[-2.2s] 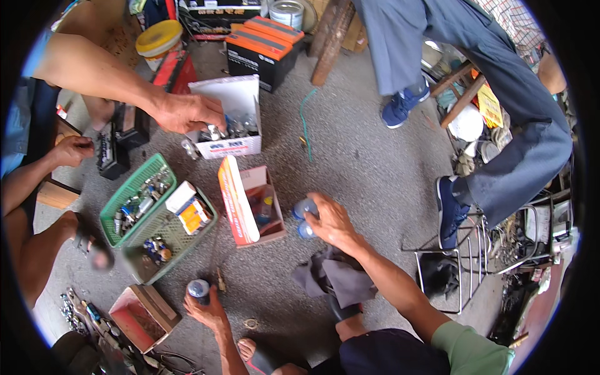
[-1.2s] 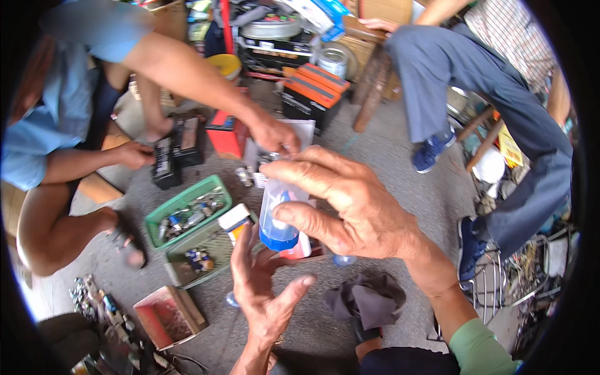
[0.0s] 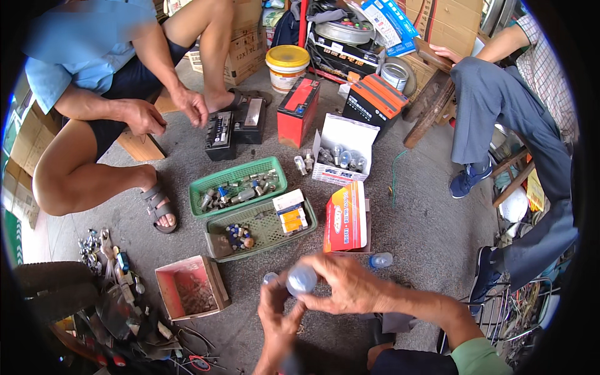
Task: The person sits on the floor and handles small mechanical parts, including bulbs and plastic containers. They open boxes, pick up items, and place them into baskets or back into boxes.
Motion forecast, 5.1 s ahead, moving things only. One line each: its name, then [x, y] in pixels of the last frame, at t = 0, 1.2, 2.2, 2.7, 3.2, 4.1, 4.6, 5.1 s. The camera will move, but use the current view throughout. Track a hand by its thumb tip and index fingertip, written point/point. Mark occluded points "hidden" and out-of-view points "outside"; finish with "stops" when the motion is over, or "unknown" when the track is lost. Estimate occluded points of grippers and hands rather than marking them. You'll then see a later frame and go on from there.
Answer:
clear plastic bulb cover: [301, 278] [328, 286] [328, 286] [328, 286] [328, 286] [328, 286] [327, 289] [294, 260]
glass bulb with white base: hidden hidden [355, 160] [355, 160] [347, 164] [356, 275] [355, 305] [337, 269]
dark grey cloth: [397, 317] [387, 299] [387, 297] [396, 293] stops
left hand: [310, 299]/[284, 277] outside outside [250, 352]/[220, 344] [283, 308]/[250, 288] [291, 319]/[286, 307] [330, 297]/[327, 276] [293, 287]/[300, 250]
right hand: [300, 299]/[301, 267] [391, 304]/[395, 298] [338, 313]/[344, 317] [389, 179]/[394, 189] [346, 168]/[350, 163] [368, 279]/[354, 262] [359, 300]/[351, 303] [348, 277]/[337, 260]

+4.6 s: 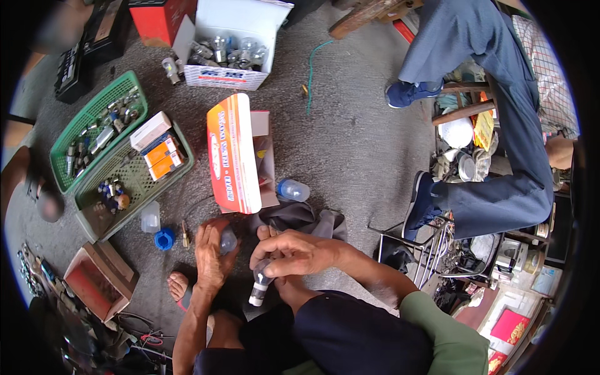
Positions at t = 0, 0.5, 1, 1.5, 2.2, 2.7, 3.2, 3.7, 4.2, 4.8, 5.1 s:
clear plastic bulb cover: [227, 241] [154, 250] [144, 252] [209, 234] stops
blue case base with bulb: [208, 247] [191, 270] [183, 273] hidden hidden hidden hidden hidden hidden [208, 222] [208, 222]
glass bulb with white base: [262, 280] [214, 274] [163, 239] [290, 30] [255, 47] [262, 54] [262, 57] stops
left hand: [236, 244]/[224, 220] [172, 283]/[170, 216] [168, 287]/[167, 220] [219, 246]/[203, 224] [222, 241]/[207, 217] [224, 246]/[203, 214] [224, 248]/[199, 214] [220, 247]/[196, 213] [225, 251]/[196, 216] [221, 249]/[188, 213] [224, 253]/[187, 219]
right hand: [266, 274]/[258, 270] [232, 286]/[211, 254] [168, 238]/[171, 209] [298, 35]/[298, 29] [252, 69]/[259, 53] [271, 53]/[265, 51] [217, 50]/[228, 44] [253, 32]/[263, 22] [232, 50]/[233, 52] [229, 61]/[227, 55] [228, 66]/[226, 62]

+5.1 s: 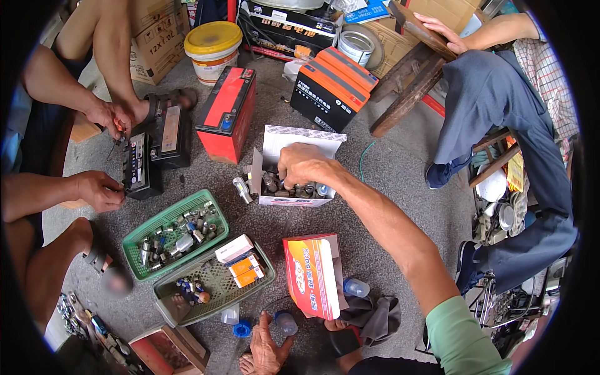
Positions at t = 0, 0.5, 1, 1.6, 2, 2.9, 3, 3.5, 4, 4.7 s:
blue case base with bulb: [280, 316] [280, 316] [280, 316] [280, 316] [280, 316] [280, 316] [280, 316] [280, 316] [280, 316] [266, 323]
small bulb with metal base: hidden hidden [289, 178] [295, 356] [294, 357] [308, 158] [307, 156] hidden hidden hidden
left hand: [293, 338]/[262, 313] [289, 337]/[262, 312] [292, 337]/[264, 311] [277, 356]/[282, 331] [291, 357]/[294, 347] [265, 335]/[241, 323] [263, 334]/[241, 323] [259, 332]/[241, 323] [247, 339]/[230, 328] [255, 333]/[228, 319]
right hand: [292, 187]/[288, 182] [286, 183]/[287, 177] [293, 177]/[297, 173] [318, 354]/[313, 346] [301, 369]/[302, 356] [301, 158]/[305, 154] [299, 159]/[304, 154] [292, 172]/[296, 167] [299, 315]/[297, 305] [279, 330]/[277, 300]

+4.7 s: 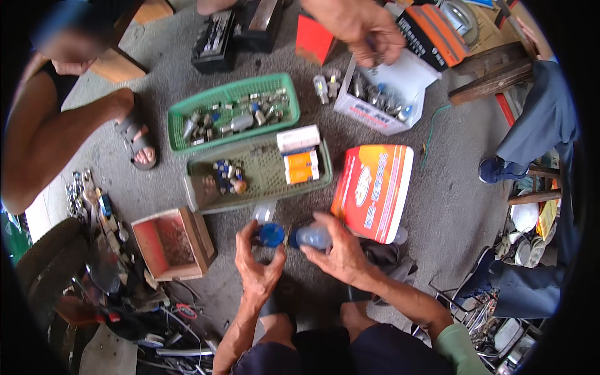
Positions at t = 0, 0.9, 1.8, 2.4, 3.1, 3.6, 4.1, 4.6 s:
clear plastic bulb cover: [315, 237] [314, 242] [309, 219] [325, 236] [360, 231] [341, 239] [349, 228] [318, 233]
blue case base with bulb: [294, 237] hidden [284, 243] [306, 268] [289, 244] [287, 238] [293, 239] [300, 255]
blue case base: [270, 234] [248, 233] [259, 240] [265, 244] stops
left hand: [278, 245]/[255, 219] [266, 224]/[246, 225] [278, 239]/[263, 219] [332, 270]/[307, 213] [315, 254]/[274, 198] [301, 255]/[283, 208] [310, 251]/[297, 217] [318, 264]/[313, 243]
right hand: [305, 248]/[318, 213] [310, 253]/[314, 226] [313, 224]/[302, 184] [299, 239]/[311, 227] [330, 228]/[336, 216] [310, 242]/[316, 230] [332, 213]/[333, 205] [283, 250]/[298, 211]

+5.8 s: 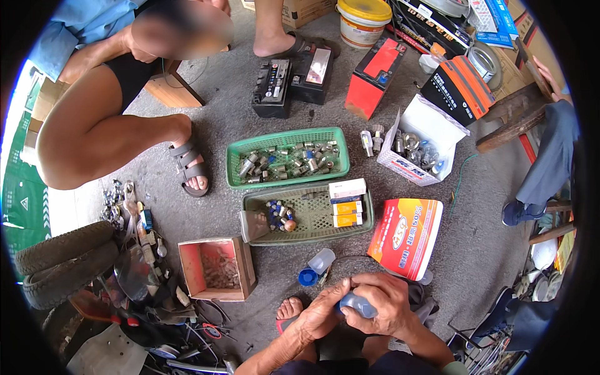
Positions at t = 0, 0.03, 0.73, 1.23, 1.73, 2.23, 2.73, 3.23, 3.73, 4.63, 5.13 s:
clear plastic bulb cover: [360, 306] [355, 306] [334, 305] [348, 292] [359, 280] [358, 280] [350, 274] [351, 274] [354, 276] [360, 280] hidden
blue case base with bulb: [341, 306] [338, 308] hidden hidden hidden [357, 270] [363, 288] [363, 295] [361, 288] [356, 275] [356, 275]
glass bulb with white base: [438, 166] [438, 166] [438, 166] [438, 166] [438, 166] [434, 164] [450, 157] [413, 264] [356, 282] [364, 292] [359, 285]
left hand: [344, 281]/[360, 282] [341, 279]/[358, 284] [334, 273]/[356, 279] [329, 272]/[343, 279] [333, 276]/[341, 279] [342, 300]/[337, 272] [359, 294]/[357, 279] [358, 300]/[359, 272] [356, 287]/[352, 276] [316, 292]/[304, 272] [284, 278]/[305, 263]
right hand: [342, 305]/[356, 290] [342, 305]/[354, 290] [334, 314]/[344, 295] [348, 291]/[352, 274] [367, 306]/[374, 284] [438, 173]/[438, 157] [449, 160]/[455, 146] [425, 237]/[410, 250] [369, 257]/[361, 277] [367, 292]/[361, 290] [363, 285]/[358, 283]

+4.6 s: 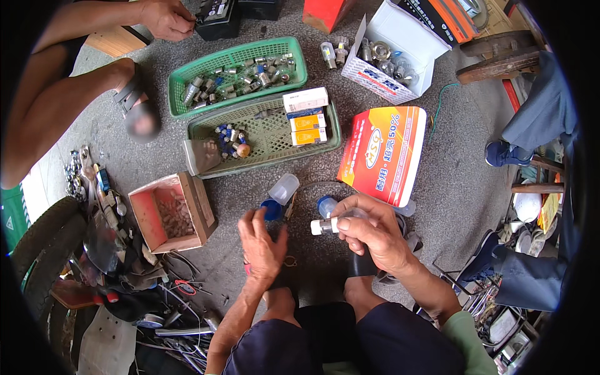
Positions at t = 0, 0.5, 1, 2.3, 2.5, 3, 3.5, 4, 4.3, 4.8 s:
clear plastic bulb cover: [283, 188] [283, 188] [283, 188] [283, 188] [283, 188] [283, 190] [303, 184] [299, 223] [303, 224] [308, 254]
blue case base: [270, 210] [262, 216] [287, 215] [295, 227] [296, 230] [249, 221] [254, 223] [272, 227] [272, 226] hidden
glass bulb with white base: [336, 224] [328, 215] [322, 212] [312, 230] [307, 233] [238, 219] [258, 210] [295, 224] [295, 225] [302, 254]
left hand: [284, 229]/[266, 205] [238, 213]/[263, 193] [259, 211]/[283, 191] [273, 211]/[303, 211] [278, 212]/[302, 217] [221, 206]/[262, 205] [231, 199]/[268, 206] [258, 203]/[285, 212] [251, 207]/[284, 211] [270, 228]/[297, 233]
right hand: [339, 223]/[332, 221] [333, 214]/[328, 211] [320, 222]/[316, 202] [316, 241]/[302, 207] [311, 245]/[295, 207] [301, 204]/[285, 184] [299, 203]/[304, 167] [298, 244]/[300, 206] [302, 245]/[300, 204] [299, 277]/[297, 231]

